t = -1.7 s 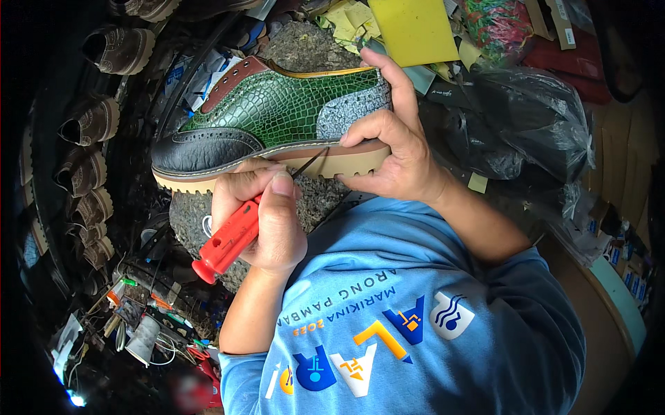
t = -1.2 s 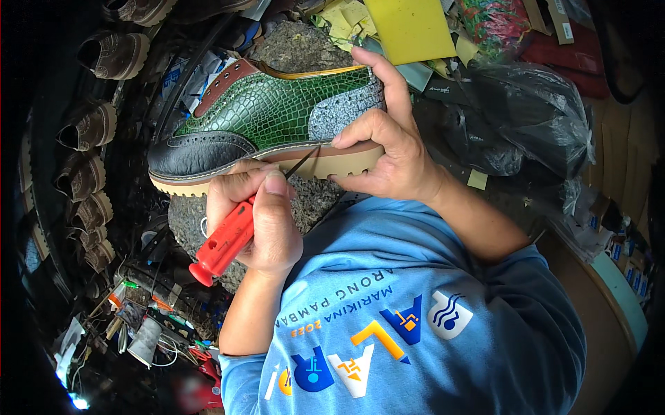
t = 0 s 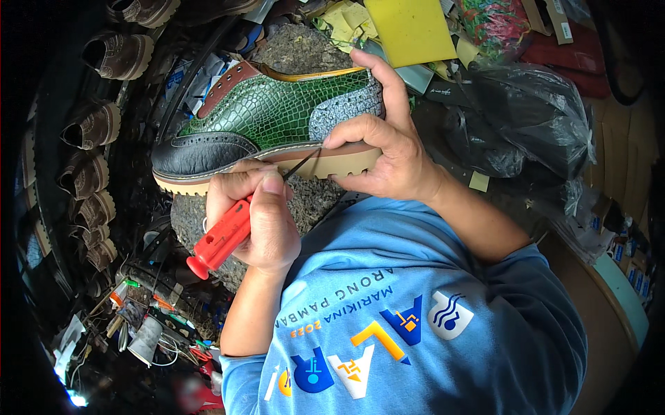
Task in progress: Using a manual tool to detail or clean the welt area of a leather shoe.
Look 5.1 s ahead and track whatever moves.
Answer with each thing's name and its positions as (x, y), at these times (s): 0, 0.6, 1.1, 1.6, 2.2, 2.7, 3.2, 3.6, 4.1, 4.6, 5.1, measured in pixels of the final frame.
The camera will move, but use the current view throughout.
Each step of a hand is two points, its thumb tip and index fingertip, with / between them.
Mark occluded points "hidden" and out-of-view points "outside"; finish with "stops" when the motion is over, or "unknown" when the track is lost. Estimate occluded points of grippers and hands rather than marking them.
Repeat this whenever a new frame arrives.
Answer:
green, black and brown leather brogue shoe: (273, 126) (273, 127) (275, 129) (261, 129) (255, 128) (268, 135) (260, 163) (257, 162) (254, 152) (259, 148) (258, 147)
red-handled screwdriver tool: (239, 222) (238, 224) (245, 223) (199, 288) (224, 279) (226, 274) (217, 286) (192, 264) (183, 269) (235, 224) (236, 224)
left hand: (269, 183)/(265, 182) (264, 183)/(262, 184) (273, 180)/(267, 184) (204, 268)/(215, 256) (229, 260)/(231, 260) (229, 262)/(231, 255) (219, 279)/(218, 267) (193, 242)/(196, 244) (183, 245)/(187, 246) (262, 199)/(257, 198) (259, 194)/(255, 197)
right hand: (341, 168)/(336, 141) (342, 170)/(335, 146) (343, 171)/(337, 149) (342, 176)/(324, 145) (344, 176)/(339, 161) (351, 170)/(365, 116) (339, 195)/(345, 104) (339, 192)/(361, 102) (335, 181)/(348, 101) (327, 179)/(340, 93) (324, 177)/(330, 98)

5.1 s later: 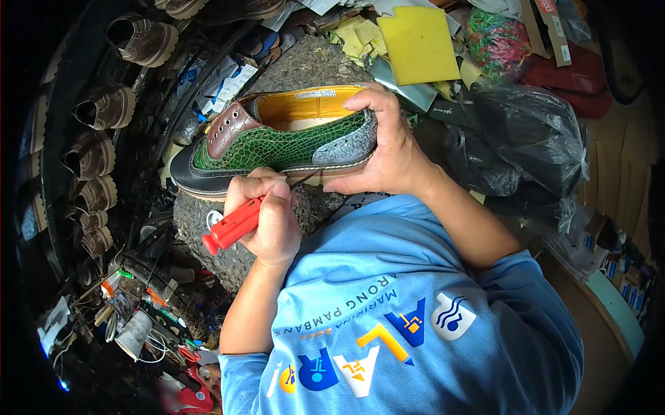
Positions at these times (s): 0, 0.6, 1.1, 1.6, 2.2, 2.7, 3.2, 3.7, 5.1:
green, black and brown leather brogue shoe: (279, 143) (279, 142) (278, 143) (277, 143) (266, 126) (255, 115) (257, 108) stops
red-handled screwdriver tool: (249, 215) (246, 217) (245, 219) (243, 217) (212, 276) (200, 261) (198, 254) (218, 199) (199, 198)
left hand: (276, 187)/(271, 190) (270, 194)/(267, 192) (272, 192)/(264, 193) (265, 189)/(261, 193) (221, 256)/(216, 249) (201, 238)/(202, 238) (201, 234)/(201, 233) (244, 174)/(239, 168) (216, 171)/(217, 163)

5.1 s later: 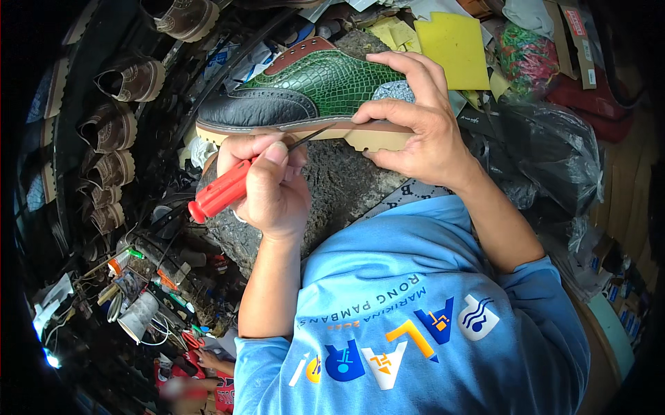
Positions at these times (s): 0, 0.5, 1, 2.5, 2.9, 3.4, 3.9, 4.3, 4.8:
red-handled screwdriver tool: (242, 179) (204, 248) (215, 239) (267, 183) (246, 187) (235, 191) (207, 243) (213, 237) (261, 182)
left hand: (265, 154)/(266, 145) (212, 224)/(214, 227) (221, 216)/(222, 217) (302, 153)/(297, 143) (278, 157)/(273, 148) (264, 163)/(258, 151) (216, 219)/(217, 221) (220, 216)/(220, 217) (296, 155)/(289, 148)

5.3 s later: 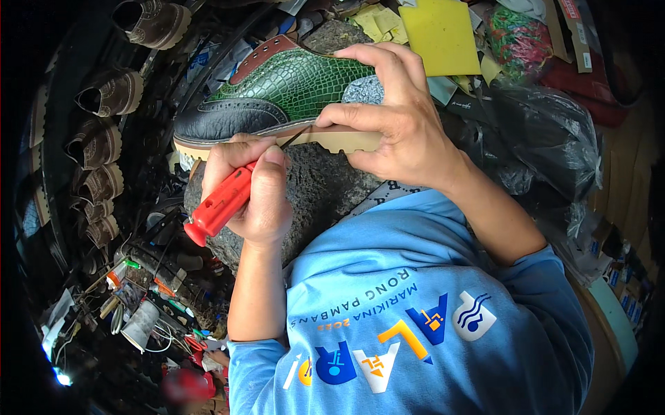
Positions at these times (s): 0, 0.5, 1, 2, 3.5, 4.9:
green, black and brown leather brogue shoe: (285, 98) (285, 96) (276, 95) (273, 99) (284, 95) (271, 100)
red-handled screwdriver tool: (238, 190) (210, 197) (210, 194) (203, 256) (233, 191) (221, 196)
left hand: (270, 155)/(266, 148) (237, 163)/(236, 156) (238, 163)/(235, 153) (208, 234)/(208, 230) (262, 155)/(259, 145) (246, 168)/(239, 154)
right hand: (356, 145)/(332, 122) (356, 142)/(334, 121) (364, 138)/(329, 117) (368, 131)/(334, 111) (354, 145)/(327, 121) (363, 139)/(320, 121)

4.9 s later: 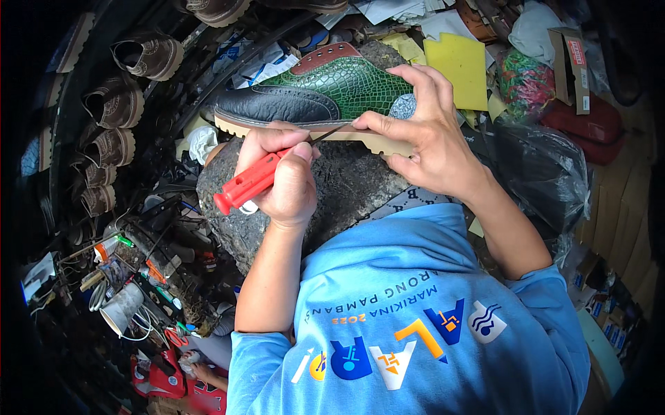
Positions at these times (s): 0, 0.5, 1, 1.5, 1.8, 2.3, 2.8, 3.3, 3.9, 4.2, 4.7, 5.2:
red-handled screwdriver tool: (266, 172) (255, 175) (253, 172) (247, 173) (243, 214) (237, 254) (207, 251) (218, 234) (268, 173) (274, 169) (280, 166) (242, 168)
left hand: (298, 150)/(294, 136) (280, 154)/(281, 141) (281, 149)/(279, 135) (272, 152)/(275, 134) (267, 200)/(270, 180) (232, 238)/(248, 227) (214, 227)/(217, 224) (227, 209)/(228, 209) (307, 148)/(303, 141) (314, 140)/(309, 134) (316, 139)/(312, 133) (272, 144)/(278, 133)
right hand: (395, 149)/(366, 125) (393, 147)/(366, 125) (398, 145)/(368, 119) (394, 143)/(392, 114) (393, 143)/(394, 122) (387, 143)/(374, 109) (381, 146)/(366, 119) (388, 140)/(379, 103) (380, 146)/(375, 114) unknown

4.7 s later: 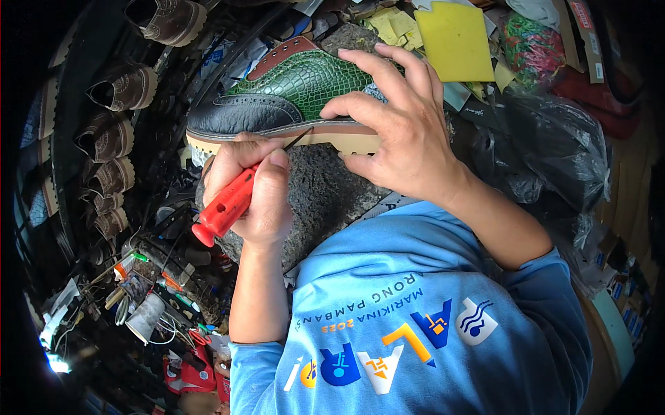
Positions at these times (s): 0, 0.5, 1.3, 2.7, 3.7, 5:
green, black and brown leather brogue shoe: (291, 98) (289, 96) (281, 102) (289, 110) (284, 109) (291, 109)
red-handled screwdriver tool: (243, 192) (208, 201) (189, 252) (247, 226) (220, 245) (260, 206)
left hand: (276, 156)/(272, 150) (231, 172)/(237, 158) (192, 230)/(197, 224) (275, 192)/(269, 184) (224, 221)/(227, 221) (296, 170)/(288, 163)
right hand: (356, 148)/(339, 120) (357, 150)/(332, 126) (359, 146)/(332, 123) (358, 152)/(354, 76) (362, 144)/(361, 102) (359, 152)/(361, 112)

